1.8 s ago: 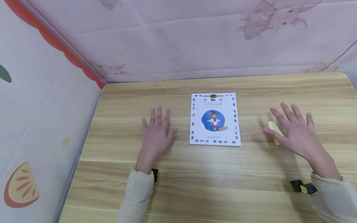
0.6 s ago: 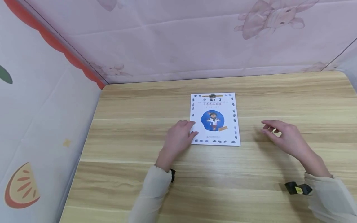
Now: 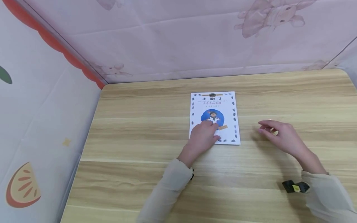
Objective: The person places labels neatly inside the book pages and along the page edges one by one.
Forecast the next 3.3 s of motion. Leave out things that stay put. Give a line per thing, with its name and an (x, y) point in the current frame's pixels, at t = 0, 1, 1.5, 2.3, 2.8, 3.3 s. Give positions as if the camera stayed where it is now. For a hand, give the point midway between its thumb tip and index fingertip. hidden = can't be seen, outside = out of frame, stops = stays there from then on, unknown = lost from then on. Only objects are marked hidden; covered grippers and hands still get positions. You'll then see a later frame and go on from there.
left hand: (217, 133) (224, 139) (223, 136) (223, 137) (222, 140) (221, 140)

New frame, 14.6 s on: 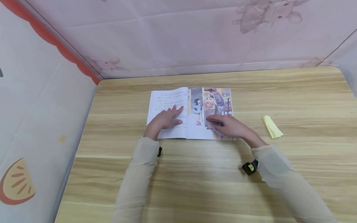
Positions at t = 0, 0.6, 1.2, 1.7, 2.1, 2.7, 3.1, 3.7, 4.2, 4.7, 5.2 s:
right hand: (208, 122) (208, 122) (208, 122) (208, 122) (208, 122) (208, 122) (220, 116) (248, 111) (266, 114) (268, 121) (265, 124)

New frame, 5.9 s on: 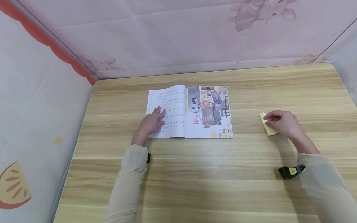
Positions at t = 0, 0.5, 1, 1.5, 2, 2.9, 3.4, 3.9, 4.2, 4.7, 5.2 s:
yellow sticky label pad: (268, 124) (268, 124) (267, 123) (266, 123) (265, 122) (259, 116) stops
right hand: (262, 121) (261, 120) (261, 119) (260, 120) (259, 119) (256, 113) stops

